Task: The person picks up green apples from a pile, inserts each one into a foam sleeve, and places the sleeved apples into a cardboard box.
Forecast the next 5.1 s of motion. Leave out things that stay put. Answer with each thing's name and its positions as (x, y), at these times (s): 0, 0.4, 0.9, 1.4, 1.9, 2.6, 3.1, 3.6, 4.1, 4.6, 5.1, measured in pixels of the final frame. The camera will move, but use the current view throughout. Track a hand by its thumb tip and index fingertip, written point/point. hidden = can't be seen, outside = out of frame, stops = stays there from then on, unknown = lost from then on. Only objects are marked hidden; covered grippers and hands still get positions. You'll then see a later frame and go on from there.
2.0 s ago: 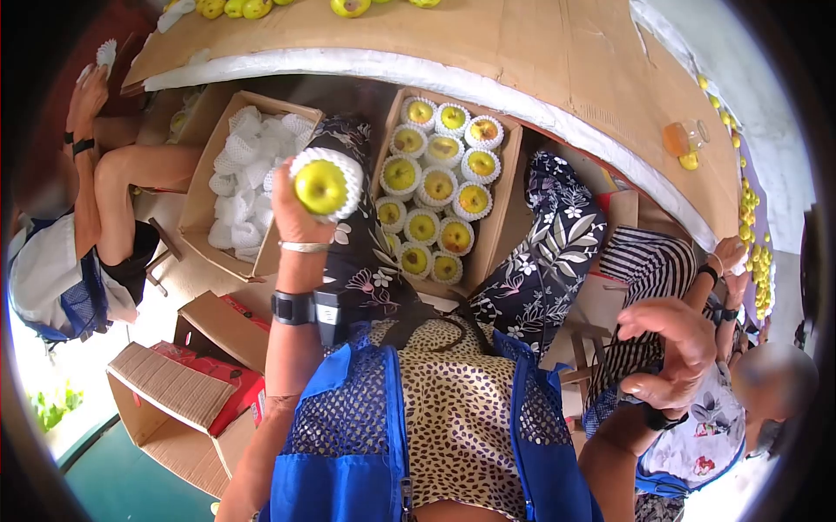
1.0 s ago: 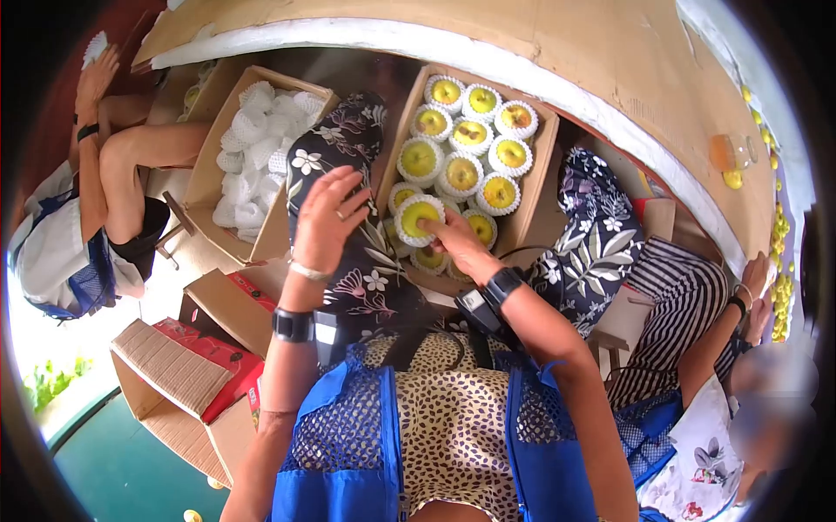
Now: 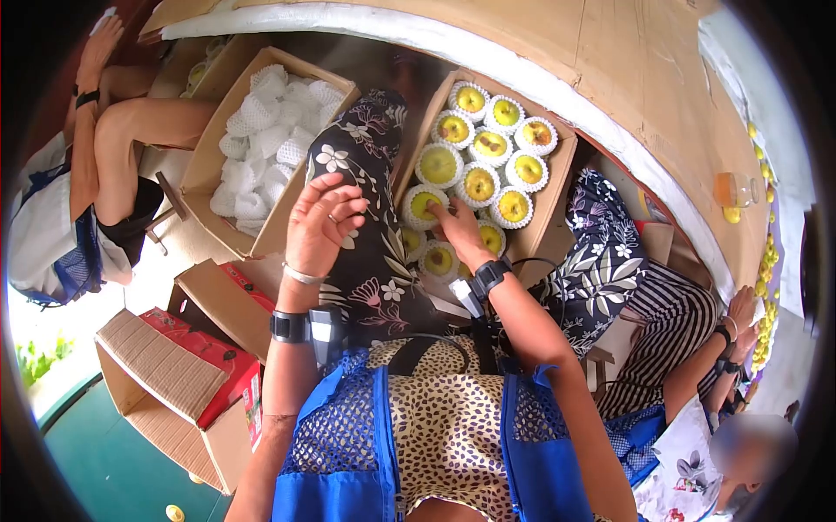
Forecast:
left hand: (330, 193)/(338, 178) (331, 195)/(340, 179) (358, 200)/(367, 182) (431, 236)/(428, 213) (428, 228)/(399, 203) (423, 226)/(400, 201) (421, 223)/(399, 203) (413, 210)/(407, 201) (415, 212)/(409, 204) (413, 216)/(407, 210) (417, 210)/(413, 208)
right hand: (432, 207)/(444, 203) (416, 220)/(437, 197) (421, 206)/(439, 206) (429, 218)/(433, 202) (436, 214)/(438, 202) (447, 204)/(455, 197) (432, 213)/(445, 190) (426, 201)/(445, 194) (427, 208)/(452, 191) (428, 217)/(455, 200) (422, 217)/(440, 192)

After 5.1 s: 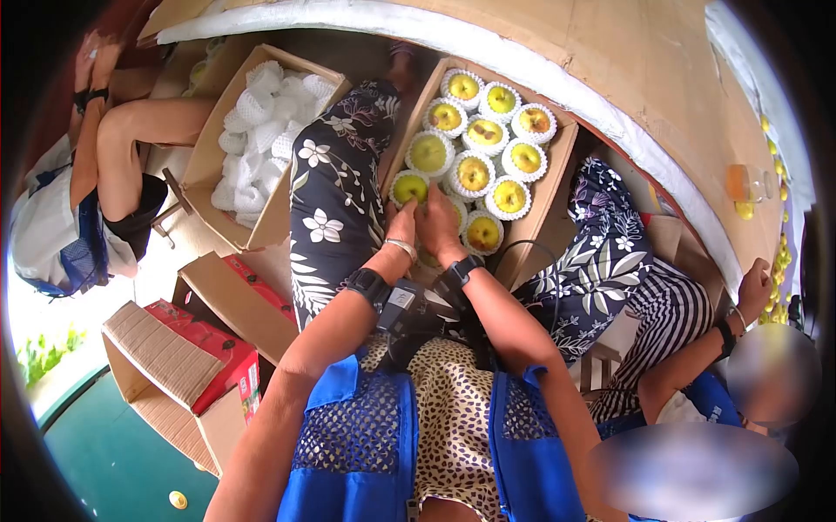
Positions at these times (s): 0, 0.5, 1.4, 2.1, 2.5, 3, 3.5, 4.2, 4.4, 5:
white foam net sleeve: hidden hidden (274, 149) (261, 136) (412, 231) (437, 233) (435, 207) (447, 224) (442, 231) (443, 209)
left hand: (410, 200)/(407, 198) (406, 201)/(402, 197) (265, 161)/(260, 145) (241, 131)/(242, 120) (417, 216)/(416, 190) (433, 209)/(441, 208) (440, 192)/(442, 178) (457, 202)/(454, 188) (436, 217)/(442, 201) (420, 186)/(434, 158)
right hand: (413, 207)/(433, 182) (411, 210)/(444, 179) (498, 201)/(501, 187) (576, 244)/(568, 227) (480, 227)/(476, 206) (469, 224)/(457, 216) (454, 202)/(451, 194) (457, 207)/(459, 201) (465, 212)/(461, 201) (466, 210)/(444, 202)

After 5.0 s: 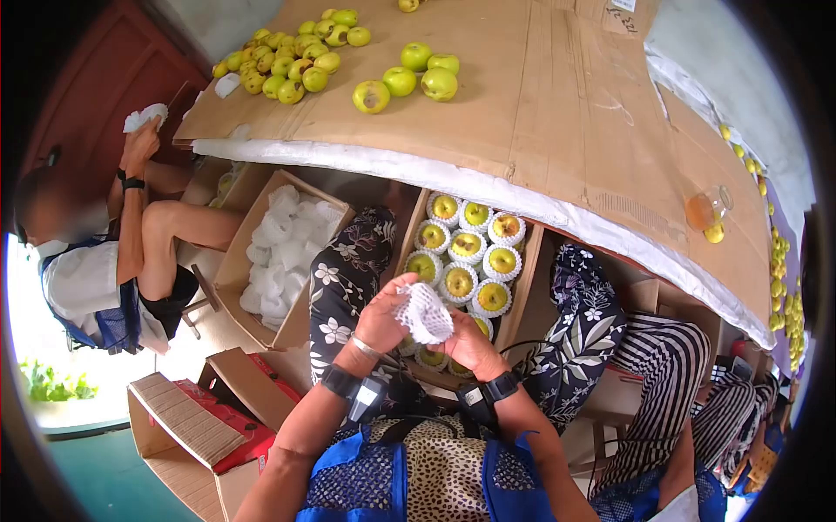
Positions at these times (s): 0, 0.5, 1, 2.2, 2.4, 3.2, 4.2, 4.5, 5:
white foam net sleeve: (425, 313) (415, 295) (335, 288) (348, 297) (344, 295) (402, 261) (432, 272) (448, 261) (418, 288)
green apple with brown blemish: (439, 84) (439, 84) (439, 84) (472, 221) (474, 252) (426, 317) (464, 285) (454, 277) (422, 302)
left hand: (404, 297)/(414, 275) (382, 301)/(386, 274) (317, 291)/(316, 281) (342, 292)/(331, 283) (343, 306)/(326, 282) (406, 294)/(391, 282) (430, 303)/(424, 293) (446, 294)/(427, 273) (430, 321)/(409, 265)
right hand: (442, 313)/(427, 308) (438, 283)/(422, 273) (465, 70)/(469, 81) (455, 242)/(495, 193) (458, 272)/(488, 229) (432, 340)/(433, 288) (441, 302)/(481, 265) (444, 292)/(481, 255) (450, 296)/(452, 286)

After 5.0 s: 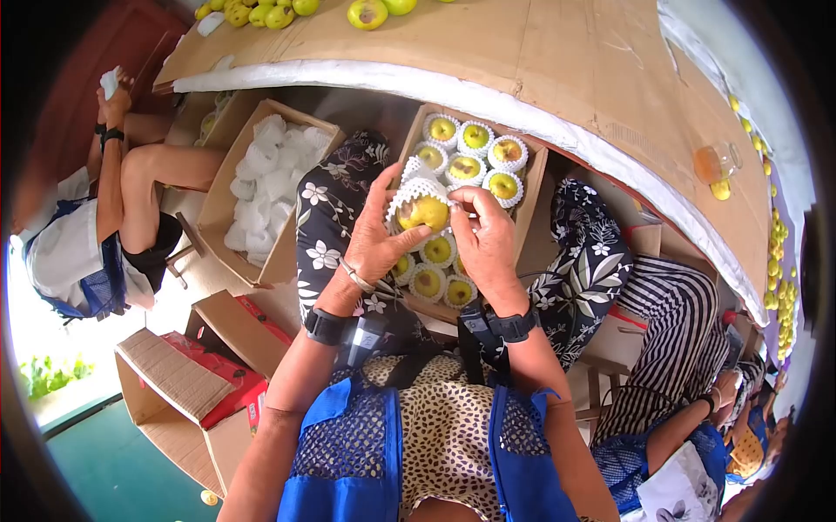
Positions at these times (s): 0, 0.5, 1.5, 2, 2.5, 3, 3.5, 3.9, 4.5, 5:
white foam net sleeve: (418, 198) (408, 188) (432, 184) (434, 222) (426, 230) (381, 224) (395, 235) (397, 233) stops
green apple with brown blemish: (423, 214) (401, 201) (431, 197) (425, 216) (415, 221) (383, 224) (394, 234) (391, 230) (396, 230) (407, 237)
left hand: (433, 234)/(409, 174) (412, 220)/(393, 171) (442, 247)/(446, 221) (398, 178)/(411, 154) (393, 189)/(395, 172) (355, 206)/(383, 193) (363, 203)/(387, 195) (358, 198)/(387, 190) (365, 199)/(399, 202) (377, 206)/(406, 205)
right hand: (454, 208)/(456, 196) (421, 228)/(432, 201) (428, 227)/(463, 181) (430, 249)/(450, 200) (418, 250)/(435, 205) (399, 240)/(435, 184) (399, 257)/(414, 211) (399, 246)/(418, 209) (428, 223)/(439, 195) (380, 259)/(424, 183)

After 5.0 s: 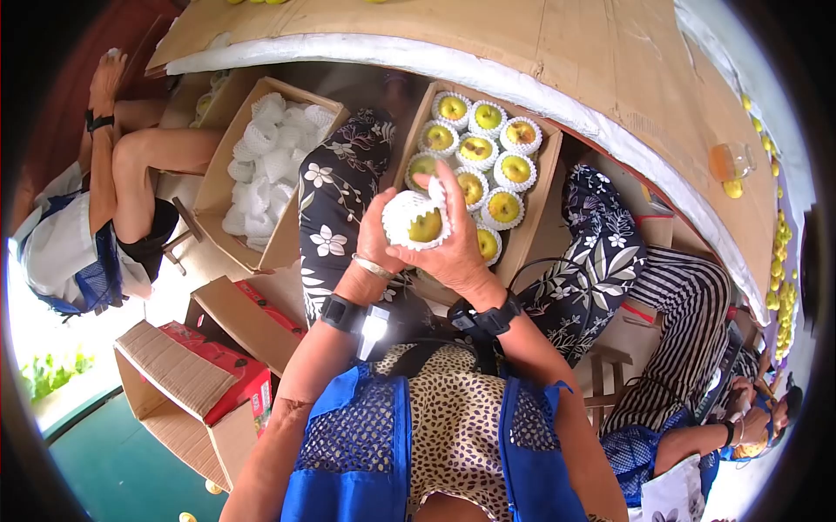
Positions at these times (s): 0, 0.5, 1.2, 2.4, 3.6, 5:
white foam net sleeve: (415, 218) (420, 224) (419, 217) (425, 221) (410, 231) (387, 216)
green apple with brown blemish: (421, 223) (419, 225) (410, 218) (420, 226) (417, 232) (386, 203)
left hand: (387, 188)/(419, 187) (388, 203)/(411, 197) (370, 186)/(398, 189) (398, 194)/(410, 195) (398, 200)/(410, 212) (356, 194)/(385, 179)
right hand: (393, 248)/(441, 165) (425, 207)/(423, 188) (464, 205)/(456, 218) (431, 235)/(443, 194) (412, 244)/(428, 202) (428, 227)/(433, 201)

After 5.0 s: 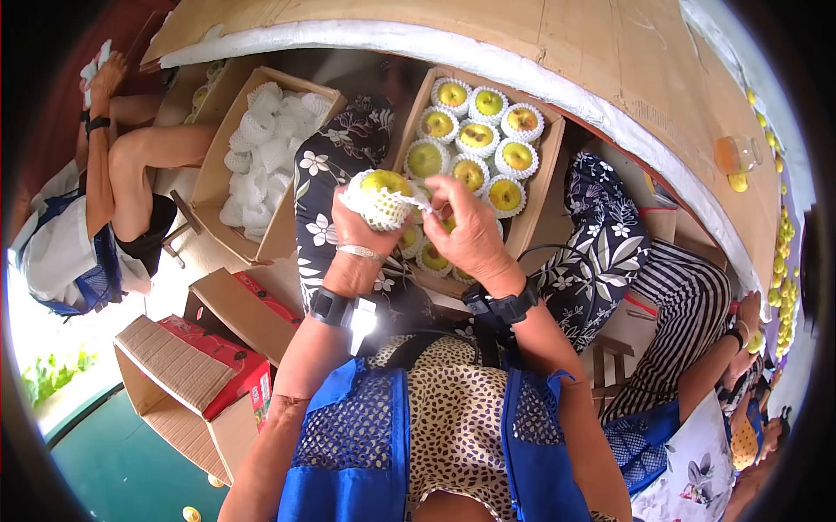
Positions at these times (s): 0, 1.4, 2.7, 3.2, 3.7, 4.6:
white foam net sleeve: (384, 205) (378, 206) (426, 193) (389, 173) (441, 157) (407, 246)
green apple with brown blemish: (384, 192) (377, 189) (427, 189) (387, 171) (446, 158) (408, 247)
left hand: (353, 183)/(383, 167) (330, 183)/(365, 165) (376, 159)/(421, 164) (342, 160)/(382, 143) (412, 173)/(413, 143) (289, 196)/(301, 174)
right hand: (427, 216)/(431, 189) (422, 228)/(429, 209) (425, 223)/(442, 155) (427, 202)/(444, 162) (458, 164)/(450, 140) (407, 248)/(416, 233)

